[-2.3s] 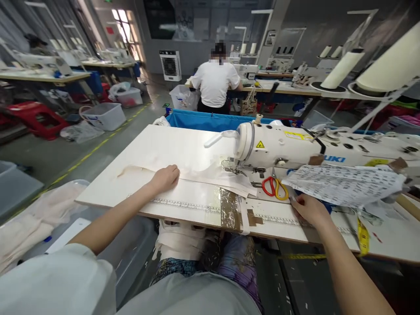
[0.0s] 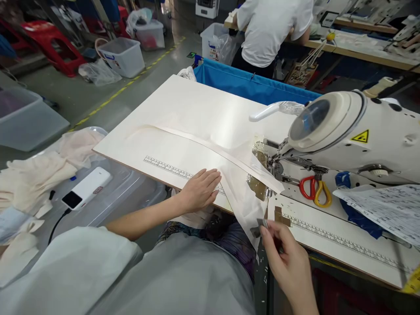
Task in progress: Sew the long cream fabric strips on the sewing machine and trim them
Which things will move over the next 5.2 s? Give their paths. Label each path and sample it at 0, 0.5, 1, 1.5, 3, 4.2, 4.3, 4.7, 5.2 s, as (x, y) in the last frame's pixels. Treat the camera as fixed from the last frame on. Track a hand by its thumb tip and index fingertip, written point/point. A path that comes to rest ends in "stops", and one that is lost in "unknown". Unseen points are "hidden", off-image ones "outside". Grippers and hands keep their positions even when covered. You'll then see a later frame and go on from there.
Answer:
long cream fabric strip: (247, 208) (237, 212) (235, 211) (236, 212) (221, 189) (224, 185) (223, 186) (227, 182) (229, 184)
small flat metal blade: (258, 228) (222, 168) (222, 168) (225, 176) (226, 179) (230, 186) (228, 186) (229, 190) (235, 192)
left hand: (217, 191)/(224, 179) (217, 191)/(223, 177) (217, 190)/(222, 177) (217, 190)/(221, 177) (218, 207)/(223, 184) (218, 215)/(227, 191) (218, 216)/(227, 190) (218, 214)/(227, 190) (221, 220)/(230, 196)
right hand: (265, 231)/(263, 228) (224, 171)/(223, 168) (222, 170)/(221, 168) (228, 177)/(226, 176) (228, 182)/(226, 179) (234, 189)/(230, 186) (233, 189)/(229, 186) (234, 193)/(229, 192) (238, 196)/(234, 192)

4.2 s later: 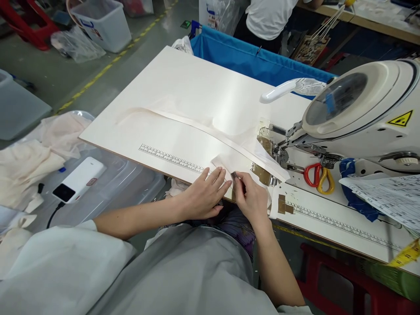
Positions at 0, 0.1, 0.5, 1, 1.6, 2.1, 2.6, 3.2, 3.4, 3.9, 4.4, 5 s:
long cream fabric strip: (227, 175) (227, 175) (230, 172) (232, 173) (234, 174) (234, 169) (230, 165) (224, 171) (221, 165) (223, 170) stops
small flat metal blade: (234, 176) (232, 175) (234, 179) (239, 182) (241, 187) (239, 182) (232, 177) (231, 184) (225, 174) (226, 183) (228, 182) (228, 187)
left hand: (221, 205)/(231, 181) (222, 206)/(231, 180) (222, 204)/(231, 180) (224, 210)/(234, 186) (224, 210)/(234, 186) (218, 207)/(229, 179) (217, 208)/(229, 181) (212, 204)/(218, 178) (210, 210)/(222, 182) (210, 210)/(222, 182) (212, 214)/(225, 189) (214, 213)/(225, 189)
right hand: (239, 179)/(234, 175) (238, 179)/(233, 175) (239, 183)/(233, 181) (243, 186)/(238, 181) (246, 191)/(240, 190) (242, 186)/(238, 181) (236, 181)/(232, 179) (235, 189)/(232, 183) (229, 178)/(225, 175) (230, 184)/(227, 186) (231, 185)/(227, 182) (234, 189)/(229, 190)

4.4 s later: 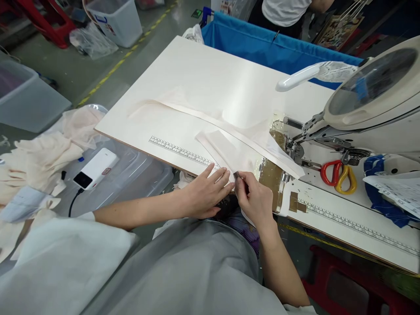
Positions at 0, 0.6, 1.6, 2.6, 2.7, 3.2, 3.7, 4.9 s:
long cream fabric strip: (232, 163) (233, 164) (234, 168) (224, 155) (224, 155) (223, 156) (228, 163) (233, 168)
small flat metal blade: (236, 176) (236, 181) (241, 187) (234, 167) (231, 165) (230, 166) (238, 174) (243, 182)
left hand: (219, 207)/(233, 183) (221, 207)/(233, 183) (223, 211)/(236, 186) (221, 206)/(233, 179) (221, 206)/(231, 180) (222, 207)/(231, 181) (223, 209)/(236, 181) (225, 214)/(240, 190)
right hand: (240, 179)/(235, 176) (242, 183)/(237, 184) (246, 189)/(241, 189) (238, 171)/(234, 168) (236, 168)/(231, 166) (235, 168)/(231, 169) (243, 179)/(239, 174) (248, 186)/(243, 183)

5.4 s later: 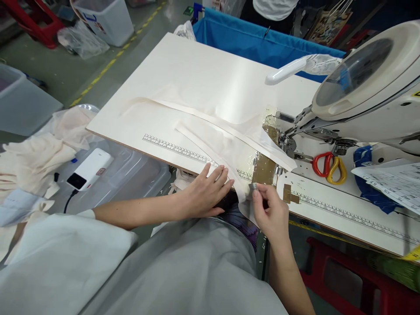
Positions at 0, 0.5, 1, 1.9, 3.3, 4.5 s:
long cream fabric strip: (226, 163) (219, 157) (222, 160) (211, 149) (210, 143) (207, 143)
small flat metal blade: (252, 187) (233, 169) (241, 181) (229, 164) (263, 184) (224, 153)
left hand: (223, 208)/(232, 179) (220, 207)/(232, 180) (220, 204)/(232, 178) (218, 204)/(229, 176) (222, 196)/(225, 164) (221, 195)/(227, 166)
right hand: (254, 191)/(251, 188) (238, 172)/(234, 170) (246, 183)/(242, 183) (233, 167)/(230, 167) (262, 189)/(261, 185) (228, 155)/(225, 154)

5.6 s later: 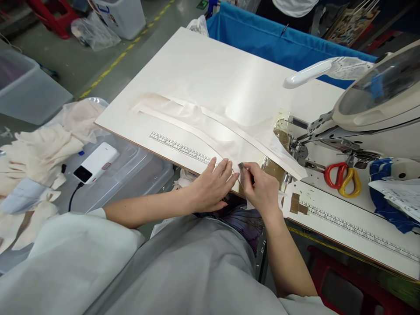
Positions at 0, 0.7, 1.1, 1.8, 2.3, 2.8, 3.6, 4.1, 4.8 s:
small flat metal blade: (241, 166) (252, 171) (245, 170) (259, 181) (248, 176) (259, 190) (252, 183) (273, 193) (243, 170)
left hand: (226, 203)/(238, 172) (226, 202)/(238, 173) (229, 206)/(242, 178) (231, 208)/(241, 181) (231, 211)/(247, 186) (233, 211)/(247, 186) (234, 213)/(250, 191) (236, 211)/(245, 183) (230, 206)/(241, 179)
right hand: (246, 170)/(241, 168) (254, 176)/(251, 174) (249, 174)/(245, 171) (260, 185)/(257, 183) (253, 180)/(249, 178) (263, 192)/(259, 190) (257, 187)/(252, 185) (274, 198)/(271, 194) (247, 174)/(242, 172)

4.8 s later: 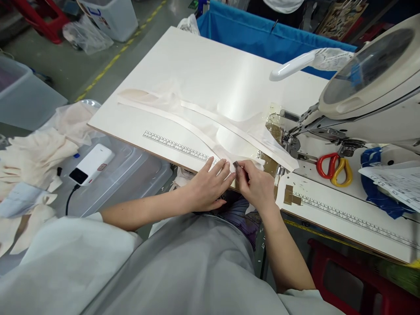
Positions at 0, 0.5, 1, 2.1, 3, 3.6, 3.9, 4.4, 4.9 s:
long cream fabric strip: (207, 137) (207, 138) (208, 140) (208, 133) (203, 130) stops
small flat metal blade: (236, 164) (251, 172) (240, 171) (238, 169) (247, 174) (231, 159) (240, 169) (239, 165) (242, 171)
left hand: (225, 200)/(235, 173) (227, 201)/(235, 174) (227, 205)/(238, 179) (223, 206)/(235, 177) (227, 195)/(229, 166) (226, 198)/(232, 170) (226, 199)/(234, 170) (229, 200)/(238, 174) (230, 201)/(239, 175)
right hand: (240, 168)/(236, 166) (254, 176)/(251, 175) (244, 174)/(240, 172) (242, 172)/(239, 171) (250, 178)/(247, 173) (236, 160)/(232, 160) (245, 171)/(242, 171) (243, 169)/(240, 167) (248, 174)/(244, 175)

